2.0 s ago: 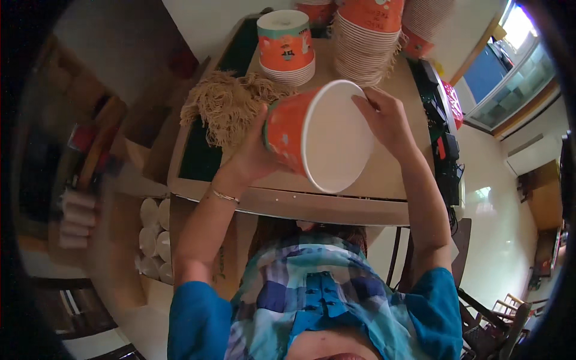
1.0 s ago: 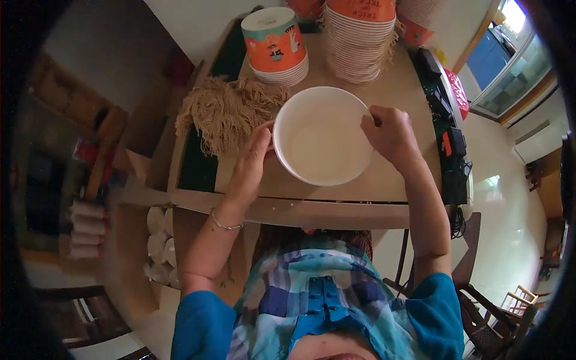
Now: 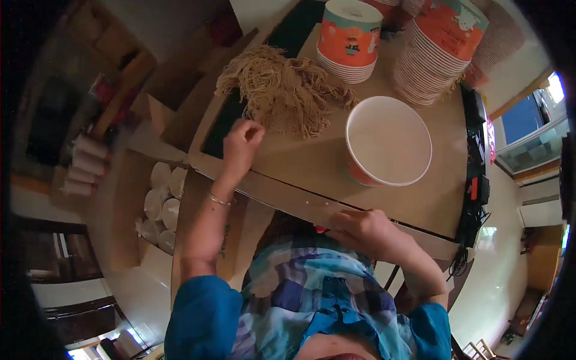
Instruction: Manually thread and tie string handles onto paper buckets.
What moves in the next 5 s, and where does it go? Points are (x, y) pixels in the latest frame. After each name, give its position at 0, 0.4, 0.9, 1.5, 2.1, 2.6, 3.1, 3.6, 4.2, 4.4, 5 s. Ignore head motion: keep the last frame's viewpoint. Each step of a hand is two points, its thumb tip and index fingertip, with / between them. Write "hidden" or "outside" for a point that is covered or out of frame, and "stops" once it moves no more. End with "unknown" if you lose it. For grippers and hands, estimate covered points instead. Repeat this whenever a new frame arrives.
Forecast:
single strand of tan twine: hidden hidden hidden (288, 144) (293, 172) (297, 186) (327, 216) (370, 213) (429, 125) (442, 152) (369, 153)
left hand: (261, 131)/(259, 128) (281, 138)/(274, 136) (283, 137)/(278, 136) (282, 159)/(280, 158) (290, 191)/(287, 185) (287, 174)/(283, 179) (329, 210)/(315, 212) (370, 205)/(368, 193) (302, 94)/(313, 94) (391, 88)/(395, 96) (327, 116)/(333, 112)
right hand: (335, 236)/(335, 225) (310, 218)/(313, 215) (308, 216)/(312, 212) (310, 215)/(313, 211) (296, 196)/(296, 185) (307, 188)/(308, 186) (330, 226)/(331, 222) (377, 226)/(380, 220) (527, 169)/(522, 163) (511, 161)/(510, 159) (373, 142)/(372, 139)

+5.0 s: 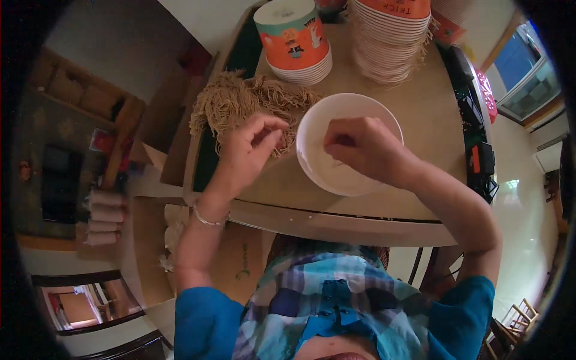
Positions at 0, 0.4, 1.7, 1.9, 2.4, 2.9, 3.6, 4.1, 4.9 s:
single strand of tan twine: (331, 162) (334, 156) (317, 135) (319, 135) (309, 151) (307, 145) (311, 141) (327, 151) (308, 156)
left hand: (278, 136)/(285, 129) (287, 161)/(291, 148) (304, 152)/(301, 153) (304, 152)/(300, 158) (300, 155)/(305, 150) (301, 151)/(302, 146) (298, 150)/(304, 135) (279, 153)/(284, 143) (293, 165)/(295, 153)
right hand: (333, 149)/(332, 146) (323, 157)/(326, 154) (324, 164)/(320, 160) (326, 162)/(322, 158) (321, 151)/(322, 150) (320, 158)/(321, 147) (318, 147)/(321, 145) (320, 153)/(322, 151) (315, 156)/(318, 154)

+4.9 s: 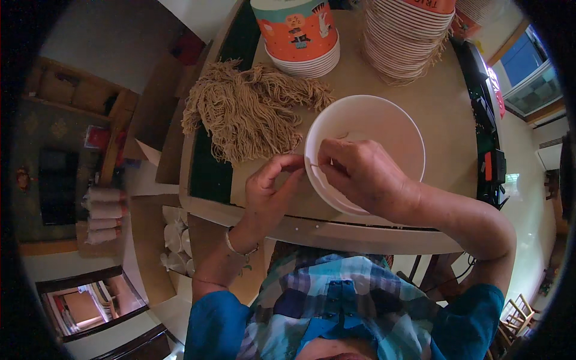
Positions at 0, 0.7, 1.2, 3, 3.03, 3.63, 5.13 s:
single strand of tan twine: (318, 166) (316, 165) (316, 167) (323, 159) (323, 160) (324, 155) (322, 163)
left hand: (300, 173)/(302, 160) (302, 172)/(303, 161) (304, 171)/(305, 165) (309, 171)/(306, 161) (309, 171)/(305, 161) (283, 158)/(283, 151) (315, 165)/(315, 163)
right hand: (327, 167)/(330, 163) (324, 168)/(328, 163) (323, 167)/(327, 167) (322, 165)/(322, 157) (321, 165)/(322, 156) (331, 159)/(334, 151) (332, 168)/(332, 168)

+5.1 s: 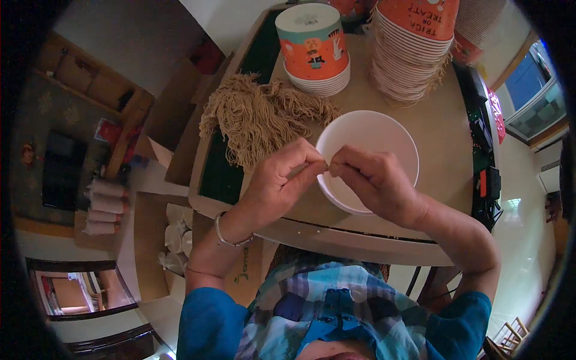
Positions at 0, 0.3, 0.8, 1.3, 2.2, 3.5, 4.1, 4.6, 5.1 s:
single strand of tan twine: (328, 166) (329, 167) (340, 154) (329, 164) (327, 163) (322, 171) stops
left hand: (322, 169)/(322, 167) (322, 171)/(322, 167) (321, 172)/(322, 170) (316, 169)/(322, 159) (318, 166)/(323, 159) (308, 177)/(310, 166) (308, 176)/(310, 166) (309, 177)/(311, 169) (311, 179)/(313, 172)
right hand: (337, 171)/(337, 171) (339, 171)/(339, 171) (341, 180)/(337, 172) (336, 168)/(337, 169) (333, 166)/(333, 167) (329, 173)/(331, 174) (326, 171)/(328, 172) (325, 170)/(325, 172) (325, 169)/(323, 169)

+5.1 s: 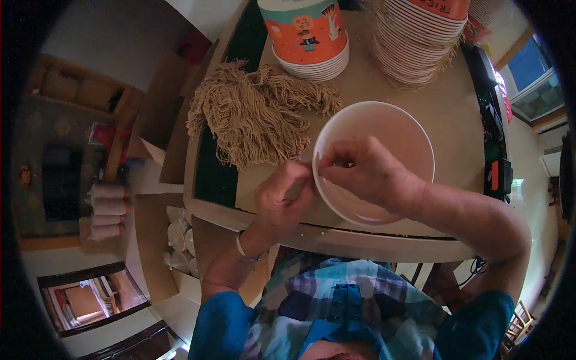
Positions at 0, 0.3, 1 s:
single strand of tan twine: (318, 173) (310, 174) (303, 177)
left hand: (310, 181)/(312, 175) (304, 181)/(303, 175) (263, 166)/(265, 164)
right hand: (325, 172)/(324, 170) (326, 175)/(326, 176) (337, 182)/(336, 181)

